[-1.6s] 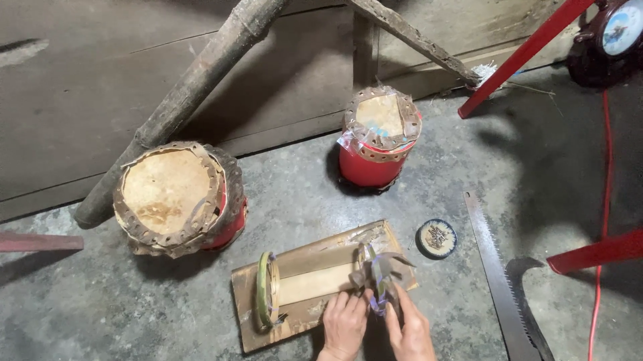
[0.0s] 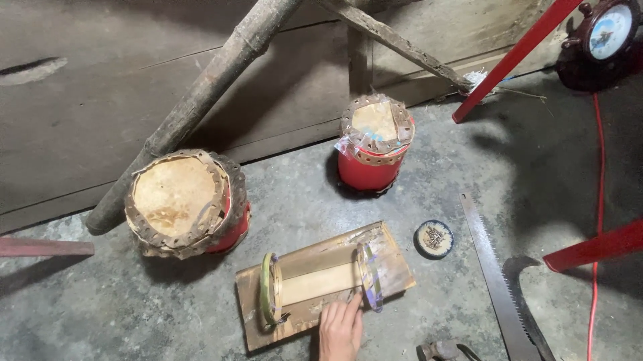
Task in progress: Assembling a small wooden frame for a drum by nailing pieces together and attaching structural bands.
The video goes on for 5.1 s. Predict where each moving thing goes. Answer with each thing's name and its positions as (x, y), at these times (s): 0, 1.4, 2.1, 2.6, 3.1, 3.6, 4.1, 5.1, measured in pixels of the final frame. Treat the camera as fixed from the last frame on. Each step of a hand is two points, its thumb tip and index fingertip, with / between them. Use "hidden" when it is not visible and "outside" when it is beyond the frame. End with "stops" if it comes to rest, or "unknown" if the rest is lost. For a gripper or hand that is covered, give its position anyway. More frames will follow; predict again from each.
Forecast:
left hand: (360, 312)/(359, 297) (335, 345)/(335, 333) (294, 308)/(276, 300) (290, 305)/(273, 294) (296, 310)/(265, 296) (292, 306)/(274, 293) (294, 302)/(271, 299) (291, 297)/(278, 294)

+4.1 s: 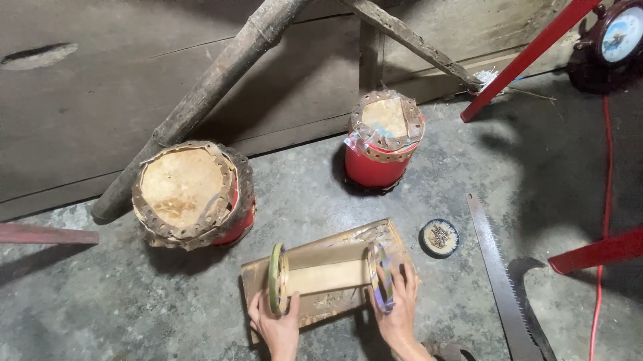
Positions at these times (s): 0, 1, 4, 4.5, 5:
claw hammer: (448, 351) (448, 351) (448, 351) (416, 280) (387, 278)
left hand: (297, 295)/(273, 292) (294, 290)/(281, 286) (358, 298)/(355, 273) (359, 306)/(346, 276) (355, 307)/(343, 278)

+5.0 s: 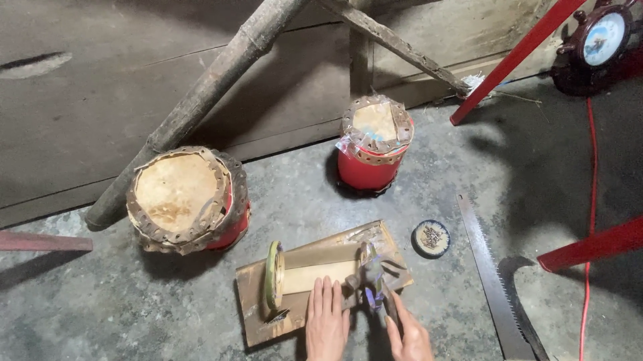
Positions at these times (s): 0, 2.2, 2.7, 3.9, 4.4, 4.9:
claw hammer: (380, 281) (435, 350) stops
left hand: (349, 310)/(336, 282) (271, 331)/(279, 331) (272, 260)/(278, 259) (278, 286)/(274, 271) (274, 283)/(271, 266) (269, 279)/(266, 266)
right hand: (388, 318)/(392, 292) (446, 332)/(447, 317) (368, 261)/(373, 250) (382, 263)/(375, 270) (367, 271)/(369, 271) (379, 263)/(373, 252)

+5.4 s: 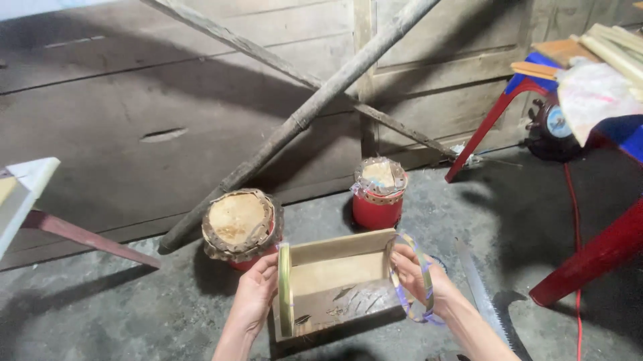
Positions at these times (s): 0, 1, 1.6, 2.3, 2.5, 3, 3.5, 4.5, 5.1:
left hand: (285, 267)/(288, 254) (295, 281)/(298, 276) (306, 279)/(307, 272) (306, 286)/(303, 273) (302, 288)/(306, 275) (289, 305)/(286, 298) outside outside outside
right hand: (392, 257)/(384, 248) (370, 274)/(373, 280) (370, 266)/(369, 260) (372, 273)/(368, 262) (373, 269)/(369, 262) (389, 274)/(383, 264) outside outside outside

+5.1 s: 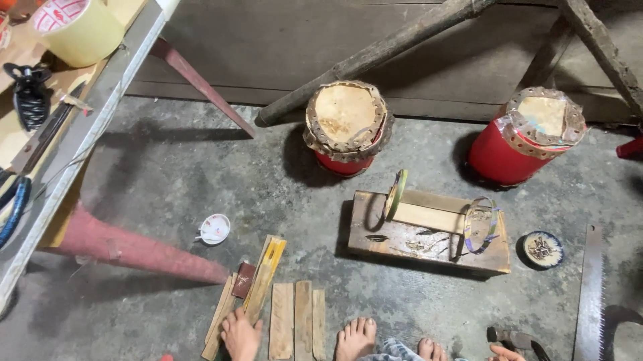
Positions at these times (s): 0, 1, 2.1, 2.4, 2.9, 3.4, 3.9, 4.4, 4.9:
narrow wooden slat: (258, 289) (360, 262) (417, 245) (418, 239) (420, 233) (422, 233) (423, 233) (423, 230) (429, 227)
left hand: (260, 321)/(243, 311) (346, 290)/(347, 278) (392, 252)/(376, 232) (391, 244)/(375, 231) (387, 239)/(373, 233) (389, 238)/(375, 233) (390, 238)/(377, 233) (390, 236)/(376, 232) (396, 230)/(382, 220)

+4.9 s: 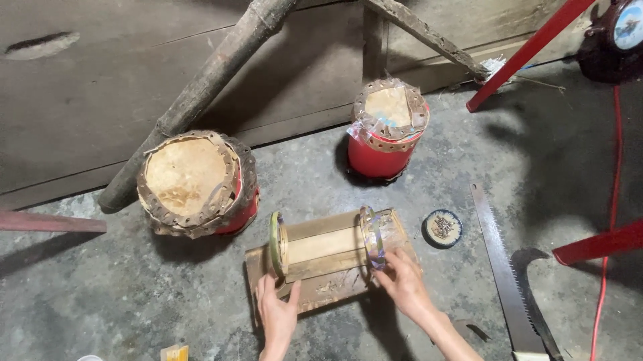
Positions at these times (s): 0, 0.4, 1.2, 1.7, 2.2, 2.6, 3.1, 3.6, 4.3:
left hand: (296, 282)/(280, 275) (287, 284)/(285, 268) (288, 289)/(287, 273) (292, 298)/(287, 276) stops
right hand: (375, 274)/(371, 258) (376, 282)/(366, 268) stops

